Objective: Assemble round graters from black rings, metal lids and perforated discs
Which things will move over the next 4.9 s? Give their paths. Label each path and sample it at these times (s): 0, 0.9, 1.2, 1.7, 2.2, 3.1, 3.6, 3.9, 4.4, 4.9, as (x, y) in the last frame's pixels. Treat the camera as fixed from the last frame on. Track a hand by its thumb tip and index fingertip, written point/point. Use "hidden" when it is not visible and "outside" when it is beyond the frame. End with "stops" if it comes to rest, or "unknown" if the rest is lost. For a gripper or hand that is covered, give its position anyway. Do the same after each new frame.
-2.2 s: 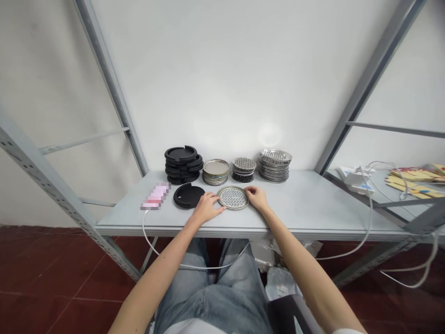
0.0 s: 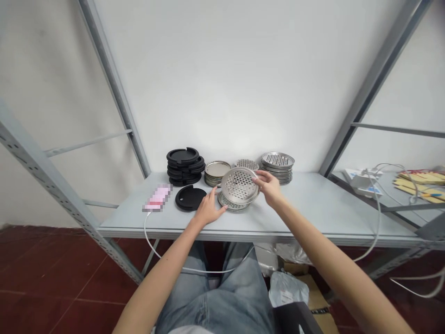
large perforated steel disc: (240, 186) (234, 195) (233, 195) (233, 197) (234, 198) (234, 199) (234, 199) (234, 200) (234, 201) (234, 196)
left hand: (226, 207)/(219, 188) (226, 206)/(221, 188) (227, 206)/(222, 188) (229, 210)/(224, 193) (229, 210)/(225, 196) (229, 211)/(224, 197) (229, 212)/(224, 198) (230, 212)/(225, 200) (230, 215)/(227, 199) (226, 205)/(228, 197)
right hand: (252, 178)/(254, 172) (248, 191)/(245, 188) (247, 190)/(245, 188) (247, 193)/(245, 190) (247, 193)/(245, 191) (248, 194)/(244, 193) (246, 194)/(244, 191) (247, 194)/(244, 191) (246, 194)/(243, 192) (250, 191)/(244, 191)

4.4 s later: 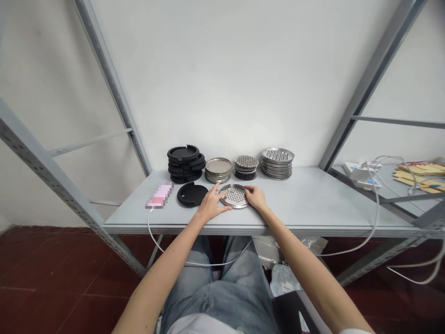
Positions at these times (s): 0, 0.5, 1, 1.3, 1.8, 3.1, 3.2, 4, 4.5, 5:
large perforated steel disc: (234, 196) (235, 191) (234, 191) (234, 192) (234, 193) (235, 192) (235, 192) (238, 193) (240, 192) (226, 186)
left hand: (230, 209)/(227, 194) (227, 199)/(228, 192) (227, 201)/(226, 190) (224, 200)/(228, 191) (225, 200)/(230, 192) (225, 200)/(230, 192) (224, 201)/(229, 191) (227, 201)/(234, 197) (227, 204)/(232, 194) (194, 193)/(190, 183)
right hand: (246, 189)/(243, 187) (249, 185)/(244, 186) (246, 194)/(241, 189) (244, 196)/(239, 189) (242, 199)/(236, 194) (247, 195)/(242, 188) (247, 195)/(243, 188) (253, 188)/(253, 184) (253, 188)/(251, 187) (238, 182)/(239, 183)

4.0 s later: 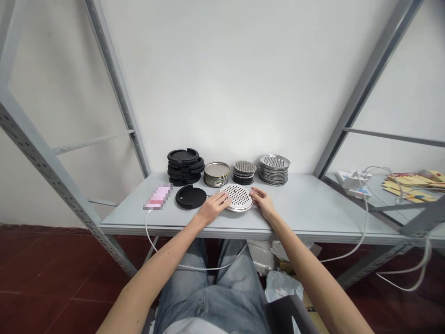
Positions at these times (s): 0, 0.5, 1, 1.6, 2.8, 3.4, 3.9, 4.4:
large perforated steel disc: (236, 197) (237, 196) (224, 190) (223, 197) (225, 202) stops
black plastic ring base: (191, 198) (191, 198) (192, 197) (210, 201) (218, 202) stops
left hand: (225, 204)/(232, 201) (225, 208)/(229, 197) (192, 196)/(189, 186) (215, 202)/(211, 189) (219, 206)/(221, 201) (226, 214)/(216, 192) (226, 216)/(217, 192) (225, 216)/(217, 196)
right hand: (250, 193)/(250, 189) (250, 193)/(248, 192) (236, 187)/(236, 188) (234, 193)/(236, 193) (234, 199)/(238, 203) (234, 213)/(232, 199) (233, 214)/(235, 197) (234, 216)/(236, 194)

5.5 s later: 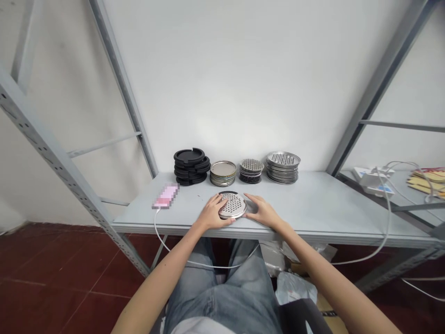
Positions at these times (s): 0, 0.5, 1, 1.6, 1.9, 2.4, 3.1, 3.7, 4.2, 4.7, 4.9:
large perforated steel disc: (232, 205) (235, 203) (235, 203) (238, 200) (239, 198) (235, 198) (292, 195) (308, 193) stops
black plastic ring base: (229, 204) (234, 203) (237, 204) (239, 201) (239, 199) (235, 200) (290, 196) (306, 194) stops
left hand: (233, 221)/(228, 199) (234, 218)/(224, 194) (235, 218)/(224, 196) (232, 211)/(227, 195) (227, 207)/(226, 196) (226, 208)/(225, 195) (223, 206)/(223, 202) stops
right hand: (244, 215)/(243, 194) (244, 214)/(244, 199) (243, 217)/(244, 198) (249, 206)/(247, 196) (251, 204)/(249, 191) (244, 207)/(238, 197) (305, 205)/(298, 197) (316, 207)/(315, 196) (311, 203)/(313, 196) (300, 193)/(305, 191) (305, 192)/(314, 191)

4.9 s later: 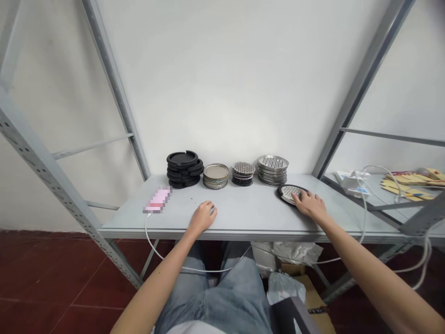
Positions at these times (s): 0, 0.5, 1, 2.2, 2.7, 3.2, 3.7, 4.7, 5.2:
plain metal lid: (216, 172) (216, 172) (216, 172) (218, 170) (221, 165) (220, 203) (220, 201) stops
left hand: (215, 209)/(215, 208) (215, 209)/(216, 208) (215, 209)/(216, 208) (215, 177)/(215, 181) (214, 175)/(217, 179) (209, 212)/(214, 214) (215, 209)/(216, 210) stops
right hand: (292, 194)/(300, 193) (292, 194)/(300, 190) (280, 195)/(279, 190) (249, 201)/(248, 198) (249, 201)/(248, 198) (249, 202)/(248, 198) (249, 201)/(248, 198) (250, 173)/(247, 172) (248, 168)/(247, 169)

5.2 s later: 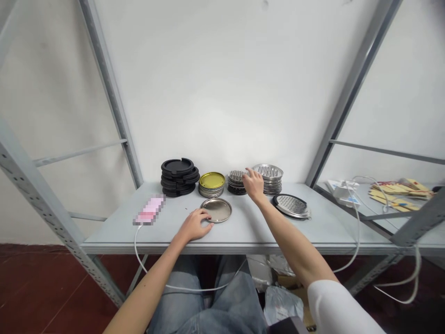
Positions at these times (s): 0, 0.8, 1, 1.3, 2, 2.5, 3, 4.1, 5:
small perforated steel disc: (239, 174) (228, 197) (221, 209) stops
left hand: (211, 224)/(213, 220) (212, 222)/(210, 206) (212, 224)/(211, 208) (211, 224)/(211, 211) (210, 222)/(212, 215) (210, 220)/(212, 216) (209, 220)/(212, 217) stops
right hand: (245, 177)/(243, 178) (240, 201)/(237, 202) (232, 210)/(229, 211) (230, 216)/(227, 217) (231, 214)/(231, 211) (234, 211)/(231, 212) (232, 213)/(232, 214) (233, 213)/(232, 212) (233, 211)/(230, 207)

